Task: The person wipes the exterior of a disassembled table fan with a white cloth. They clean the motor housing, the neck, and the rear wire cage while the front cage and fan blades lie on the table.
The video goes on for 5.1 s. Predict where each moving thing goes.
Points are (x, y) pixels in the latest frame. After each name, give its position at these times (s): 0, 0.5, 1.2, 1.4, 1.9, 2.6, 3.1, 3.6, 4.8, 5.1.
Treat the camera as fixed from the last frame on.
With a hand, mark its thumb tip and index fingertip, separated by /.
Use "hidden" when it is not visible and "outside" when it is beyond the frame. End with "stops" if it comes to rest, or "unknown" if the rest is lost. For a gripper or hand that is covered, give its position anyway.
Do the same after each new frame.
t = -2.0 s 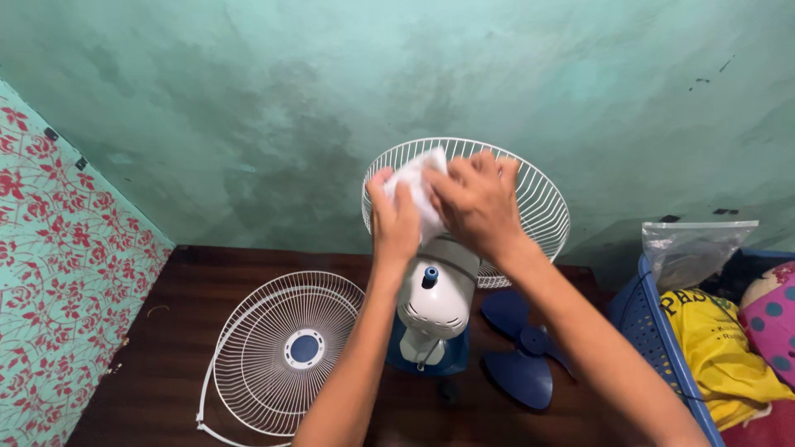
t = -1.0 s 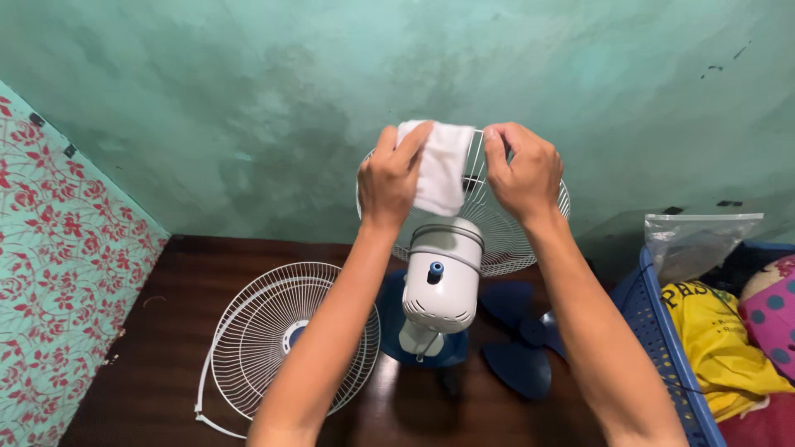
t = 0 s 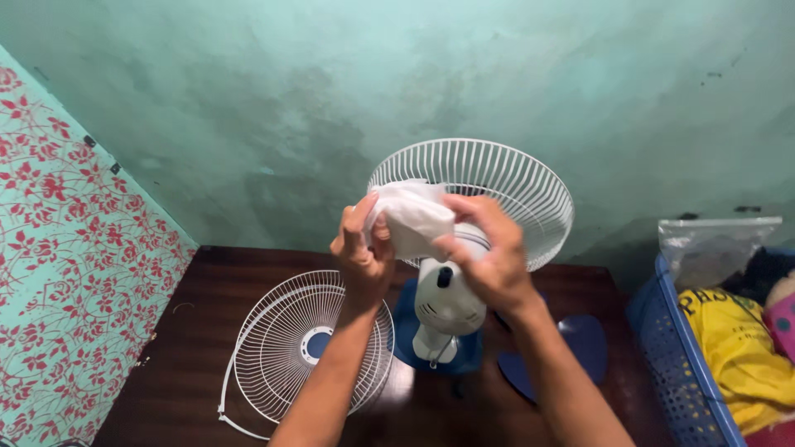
white cloth: (412, 216) (464, 240) (513, 261) (513, 267) (547, 308) (543, 267) (577, 238) (502, 233) (500, 189) (537, 184)
left hand: (385, 216)/(373, 196) (444, 255)/(423, 233) (489, 252)/(489, 209) (475, 239)/(473, 208) (561, 299)/(561, 262) (521, 248)/(523, 241) (410, 207)/(472, 205) (435, 199)/(428, 212) (431, 159)/(420, 127) (454, 167)/(436, 136)
right hand: (450, 231)/(451, 200) (482, 256)/(490, 215) (518, 287)/(510, 272) (535, 296)/(529, 289) (572, 270)/(572, 251) (536, 260)/(532, 240) (579, 227)/(577, 213) (496, 246)/(492, 214) (489, 213)/(476, 178) (509, 209)/(513, 173)

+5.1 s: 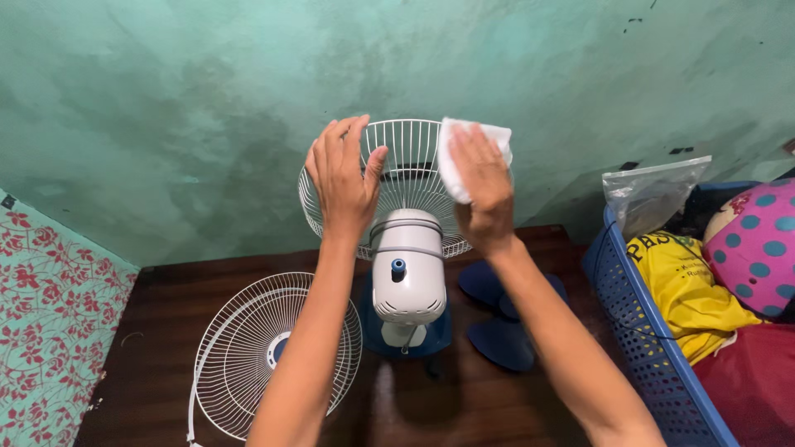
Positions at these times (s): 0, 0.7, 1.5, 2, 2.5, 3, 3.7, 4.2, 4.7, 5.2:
white cloth: (472, 156) (473, 194) (459, 229) (468, 245) (475, 233) (498, 228) (420, 227) (255, 201) (324, 174) (324, 177)
white table fan with rear cage and blue base: (407, 250) (415, 247) (411, 248) (416, 251) (422, 252) (426, 253) (404, 257) (404, 257) (392, 247) (393, 248)
left hand: (385, 150)/(362, 120) (394, 165)/(352, 121) (420, 245)/(382, 213) (416, 244)/(384, 217) (416, 244)/(388, 215) (415, 242)/(385, 214) (341, 242)/(366, 225) (249, 202)/(237, 209) (335, 204)/(328, 167) (336, 203)/(327, 173)
right hand: (449, 186)/(446, 149) (464, 215)/(461, 183) (459, 242)/(454, 220) (457, 253)/(457, 239) (467, 248)/(468, 231) (495, 228)/(496, 222) (429, 227)/(416, 216) (426, 155)/(384, 163) (398, 140)/(404, 112) (400, 138)/(405, 117)

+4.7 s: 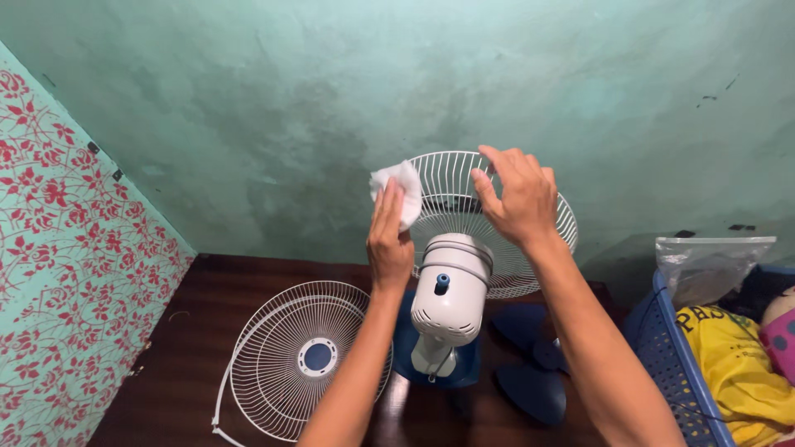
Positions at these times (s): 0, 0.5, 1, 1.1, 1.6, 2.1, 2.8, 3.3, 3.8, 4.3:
white cloth: (396, 192) (395, 195) (387, 200) (382, 210) (416, 211) (464, 196) (504, 222) (486, 295) (451, 311) (441, 318)
white table fan with rear cage and blue base: (453, 269) (454, 271) (454, 273) (455, 272) (453, 273) (463, 283) (463, 283) (473, 277) (460, 276) (465, 272)
left hand: (399, 221)/(402, 186) (400, 221)/(399, 191) (390, 224)/(381, 190) (387, 229)/(374, 199) (415, 230)/(427, 199) (452, 196)/(449, 162) (491, 223)/(491, 208) (477, 287)/(478, 270) (430, 312)/(431, 295) (425, 318)/(428, 299)
right hand: (474, 173)/(483, 148) (477, 171)/(485, 152) (477, 173)/(485, 153) (478, 173)/(486, 149) (465, 212)/(449, 182) (487, 204)/(488, 162) (516, 239)/(513, 215) (494, 296)/(497, 275) (457, 324)/(464, 301) (450, 327)/(452, 311)

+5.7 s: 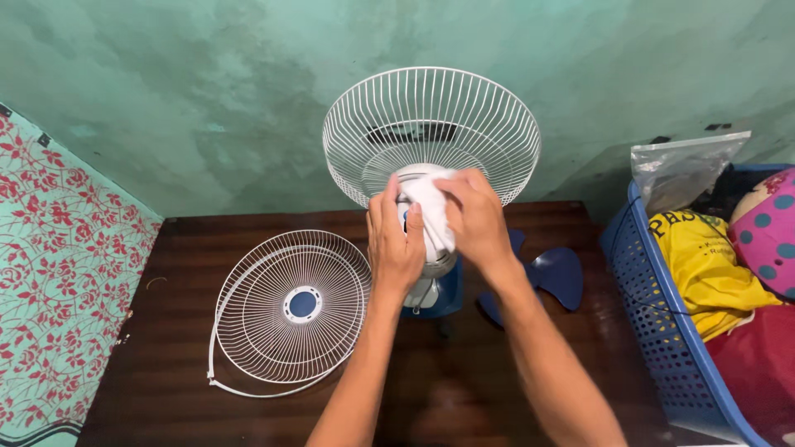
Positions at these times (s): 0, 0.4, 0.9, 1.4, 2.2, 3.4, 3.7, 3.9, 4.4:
white cloth: (429, 210) (395, 184) (399, 200) (410, 179) (380, 236) (417, 206) (427, 233) (431, 227) (461, 237)
left hand: (417, 207)/(393, 176) (397, 182)/(389, 164) (377, 225)/(390, 195) (389, 195)/(408, 172) (387, 255)/(392, 232) (397, 228)/(393, 202) stops
right hand: (447, 199)/(439, 180) (410, 184)/(395, 166) (443, 208)/(435, 182) (449, 208)/(447, 184) (459, 209)/(449, 190) (424, 216)/(415, 200) (432, 251)/(420, 231) (438, 233)/(425, 216) (459, 238)/(455, 217)

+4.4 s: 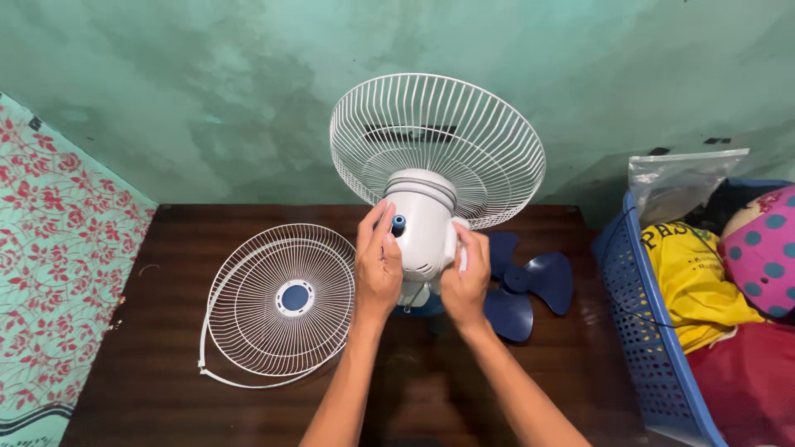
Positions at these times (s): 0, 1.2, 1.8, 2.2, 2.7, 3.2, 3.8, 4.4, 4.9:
white cloth: (458, 242) (389, 188) (414, 186) (417, 187) (378, 229) (383, 256) (453, 247) (448, 225) (452, 238)
left hand: (389, 234)/(390, 207) (377, 207)/(374, 188) (423, 195)/(406, 186) (423, 191)/(408, 181) (387, 229)/(387, 231) (377, 241)/(377, 248) (396, 240)/(394, 219) (403, 233)/(407, 211) (400, 232)/(397, 204)
right hand: (456, 243)/(453, 222) (419, 181)/(419, 149) (450, 195)/(451, 166) (445, 198)/(443, 169) (445, 197)/(444, 170) (457, 200)/(452, 178) (472, 248)/(477, 221) (436, 219)/(450, 218) (434, 238)/(448, 233)

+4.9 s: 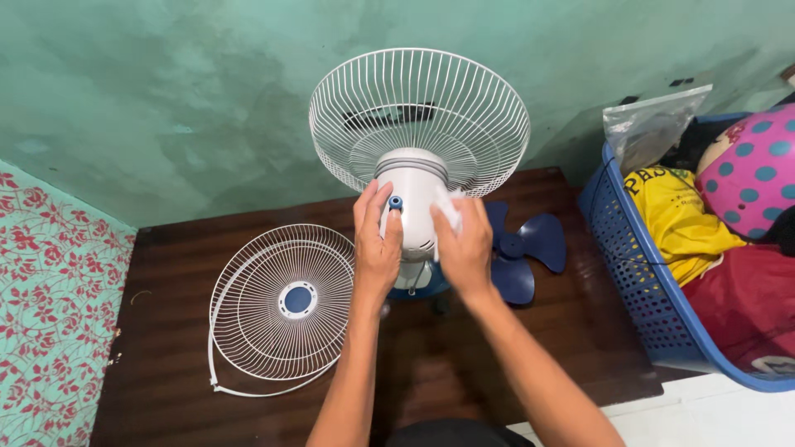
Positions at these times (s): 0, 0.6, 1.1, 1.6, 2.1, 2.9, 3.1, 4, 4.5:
white cloth: (448, 209) (423, 162) (430, 161) (454, 233) (460, 213) (458, 212) (457, 221) (416, 178) (358, 187)
white table fan with rear cage and blue base: (411, 190) (407, 189) (407, 189) (427, 186) (425, 182) (419, 185) (417, 182) (409, 194) (412, 188)
left hand: (396, 211)/(389, 185) (343, 209)/(352, 224) (362, 198)/(371, 211) (411, 197)/(407, 173) (410, 196)/(411, 177) (409, 195)/(412, 175) (406, 193)/(409, 174) (406, 195)/(396, 175) (329, 182)/(353, 178)
right hand: (431, 211)/(444, 205) (422, 175)/(426, 146) (425, 171)/(428, 151) (450, 231)/(447, 234) (450, 220)/(458, 205) (463, 209)/(448, 195) (461, 219)/(443, 211) (423, 199)/(418, 167) (387, 214)/(378, 188)

